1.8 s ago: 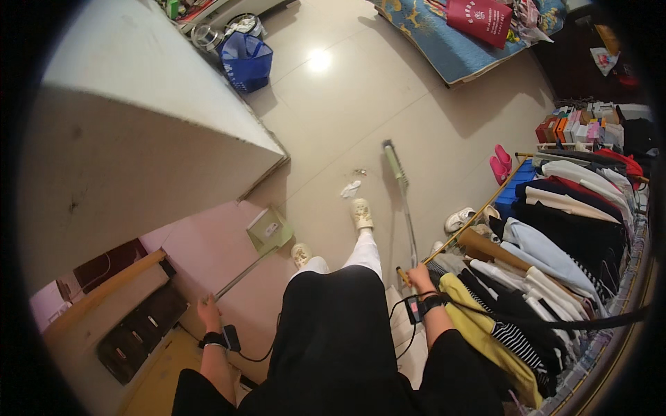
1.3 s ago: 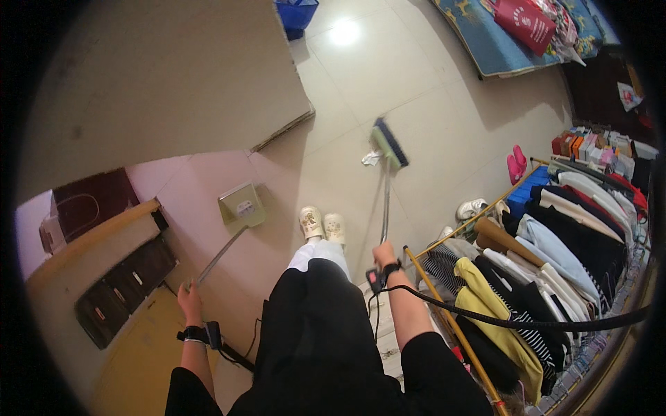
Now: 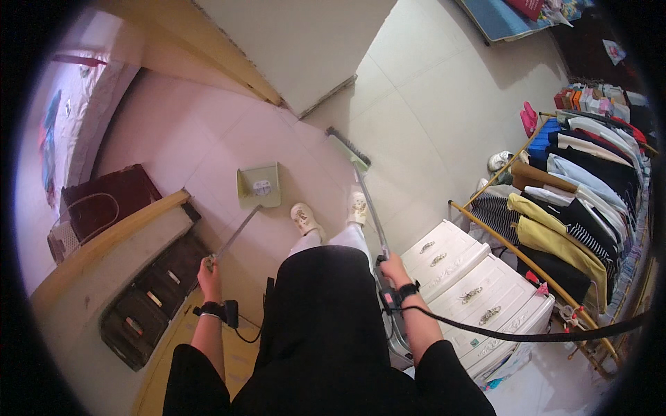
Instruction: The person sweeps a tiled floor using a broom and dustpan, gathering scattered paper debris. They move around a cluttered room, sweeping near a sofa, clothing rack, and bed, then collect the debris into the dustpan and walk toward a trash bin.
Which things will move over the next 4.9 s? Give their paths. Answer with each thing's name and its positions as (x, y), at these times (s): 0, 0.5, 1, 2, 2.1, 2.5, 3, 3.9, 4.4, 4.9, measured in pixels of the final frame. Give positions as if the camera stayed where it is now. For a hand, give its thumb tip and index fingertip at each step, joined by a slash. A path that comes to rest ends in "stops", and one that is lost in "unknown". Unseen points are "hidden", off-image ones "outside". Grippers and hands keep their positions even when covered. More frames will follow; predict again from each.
green broom with metal handle: (361, 182) (360, 144) (355, 186) (288, 183) (292, 191) (247, 161) (171, 117) (82, 123) (69, 158) (73, 206)
green long-handled dustpan: (259, 191) (260, 211) (260, 239) (279, 273) (280, 273) (273, 269) (273, 269) hidden hidden hidden
crumpled white tissue: (373, 162) (355, 177) (355, 177) (355, 177) (355, 177) hidden hidden hidden hidden hidden
left hand: (215, 260)/(210, 259) (229, 292)/(225, 292) (249, 320)/(242, 319) (291, 354)/(289, 355) (294, 354)/(293, 354) (248, 340)/(248, 338) unknown
right hand: (386, 261)/(385, 258) (383, 210)/(384, 210) (431, 232)/(432, 228) (351, 206)/(359, 201) (358, 212)/(368, 210) (314, 180)/(332, 186) (209, 105)/(225, 107) (93, 95)/(97, 91) (70, 133)/(73, 123) (69, 179)/(70, 176)

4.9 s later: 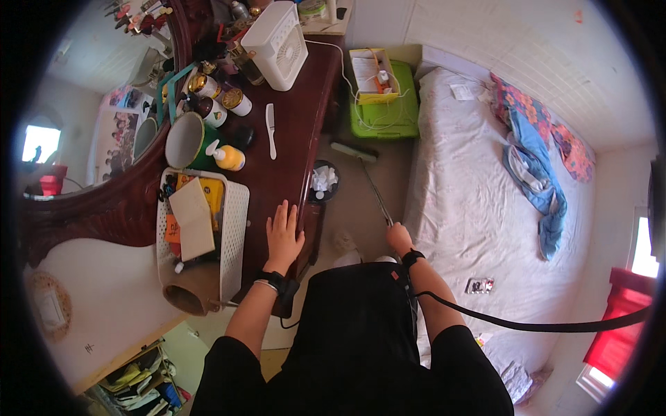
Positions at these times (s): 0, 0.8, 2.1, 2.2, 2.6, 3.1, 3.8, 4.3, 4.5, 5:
green broom with metal handle: (369, 180) (377, 189) (402, 181) (406, 177) (394, 204) (384, 224) (372, 272) (394, 227) (383, 257) (342, 307)
left hand: (300, 234)/(294, 208) (299, 240)/(293, 212) (299, 237)/(294, 211) (299, 237)/(295, 211) (301, 233)/(295, 208) (297, 273)/(288, 250) (294, 278)/(285, 257) stops
right hand: (389, 232)/(393, 232) (413, 243)/(418, 243) (434, 239)/(437, 244) (423, 233)/(427, 235) (410, 278)/(412, 275) (406, 279)/(413, 283) (405, 331)/(410, 331) (390, 281)/(394, 285) (363, 313)/(366, 317) (322, 366)/(323, 370)

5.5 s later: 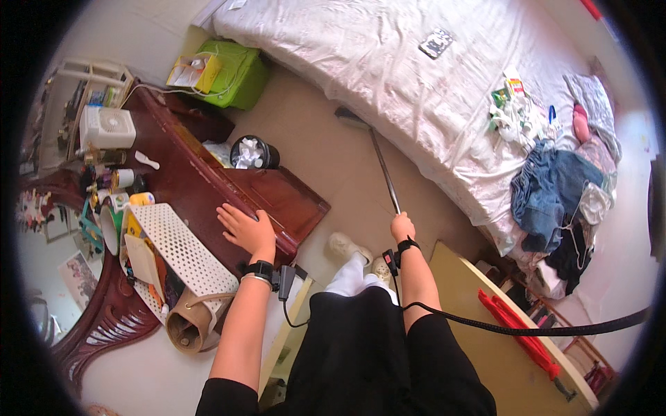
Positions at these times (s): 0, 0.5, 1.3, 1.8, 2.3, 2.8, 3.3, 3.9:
green broom with metal handle: (378, 151) (399, 252) (435, 229) (421, 269) (393, 283) (386, 261) (369, 262) (337, 292)
right hand: (398, 216)/(402, 220) (424, 320)/(426, 325) (420, 293)/(416, 301) (423, 340)/(419, 346) (386, 329)/(385, 335) (404, 311)/(405, 320) (393, 311)/(399, 313) (383, 324)/(390, 324)

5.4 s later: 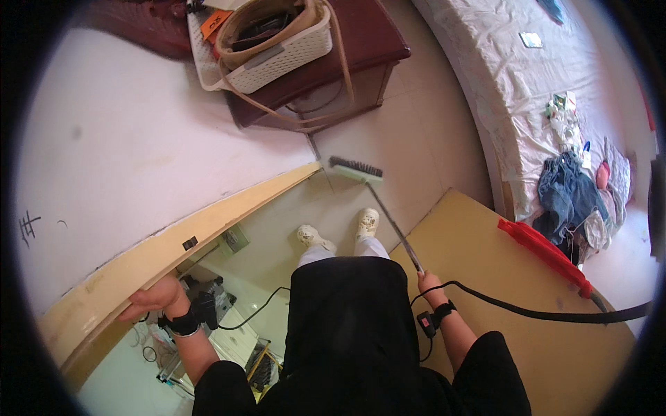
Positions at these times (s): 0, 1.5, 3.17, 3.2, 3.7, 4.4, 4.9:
green broom with metal handle: (378, 200) (411, 232) (302, 272) (303, 271) (288, 254) (281, 250) (276, 247)
left hand: (130, 285)/(110, 292) (133, 257)/(96, 279) (169, 304)/(152, 293) (167, 303)/(151, 293) (165, 299)/(156, 291) (170, 293)/(166, 290) (177, 302)/(171, 298)
right hand: (420, 270)/(424, 276) (372, 275)/(367, 279) (311, 328)/(313, 333) (311, 325)/(313, 330) (288, 300)/(293, 301) (290, 296)/(294, 298) (294, 298)/(301, 303)

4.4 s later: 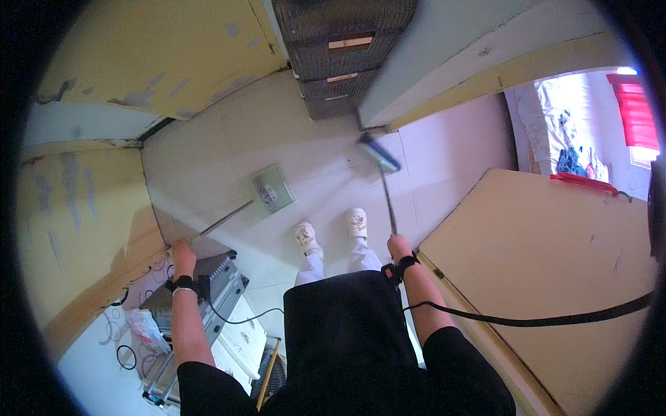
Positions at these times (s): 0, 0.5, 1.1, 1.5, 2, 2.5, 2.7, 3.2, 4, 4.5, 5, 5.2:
green broom with metal handle: (385, 184) (394, 174) (369, 170) (344, 181) (334, 156) (340, 200) (359, 210) (394, 210) (442, 238) (439, 230) (407, 270) (417, 274)
green long-handled dustpan: (270, 192) (268, 194) (264, 207) (265, 219) (263, 227) (261, 234) (260, 226) (261, 216) (263, 221) stops
left hand: (190, 247)/(184, 241) (204, 260)/(195, 253) (216, 281)/(207, 279) (220, 296)/(212, 296) (225, 309)/(218, 310) (224, 313)/(218, 318) (223, 306)/(216, 309) (215, 292)/(207, 292) (225, 286)/(221, 290) (227, 287)/(216, 292) (240, 283)/(230, 288) (229, 283)/(219, 288)
right hand: (389, 239)/(390, 242) (410, 232)/(413, 240) (400, 227)/(403, 238) (366, 241)/(371, 243) (383, 205)/(392, 218) (387, 257)/(393, 257) (409, 279)/(415, 285) (368, 264)/(372, 266) (419, 284)/(410, 291) (418, 278)/(410, 283) (401, 334)/(395, 342) (401, 321)/(393, 329)

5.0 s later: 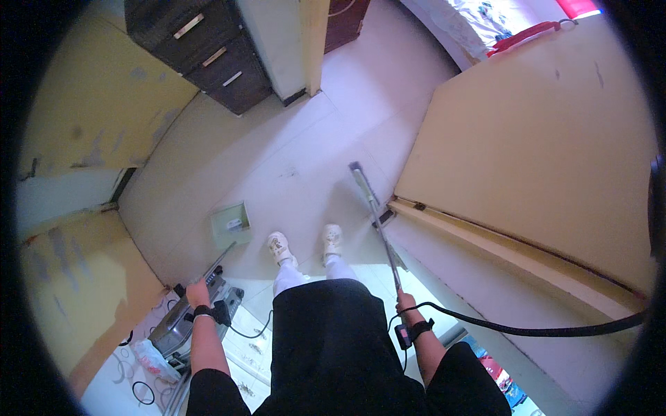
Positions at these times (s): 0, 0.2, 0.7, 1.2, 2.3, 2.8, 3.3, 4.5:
green broom with metal handle: (375, 213) (386, 212) (339, 222) (333, 223) (317, 221) (370, 288) (386, 326) (319, 315)
green long-handled dustpan: (232, 227) (229, 228) (219, 230) (222, 227) (216, 237) (235, 273) (236, 306) (239, 333)
left hand: (203, 278)/(197, 286) (194, 281)/(190, 290) (192, 289)/(190, 297) (190, 291)/(191, 300) (190, 289)/(189, 295) (223, 329)/(224, 334) (241, 364)/(243, 365) (252, 370)/(253, 370)
right hand: (399, 288)/(396, 300) (391, 272)/(386, 285) (354, 283)/(351, 295) (323, 269)/(319, 275) (338, 278)/(337, 289) (389, 322)/(388, 331) (391, 351)/(392, 358) (352, 342)/(350, 350)

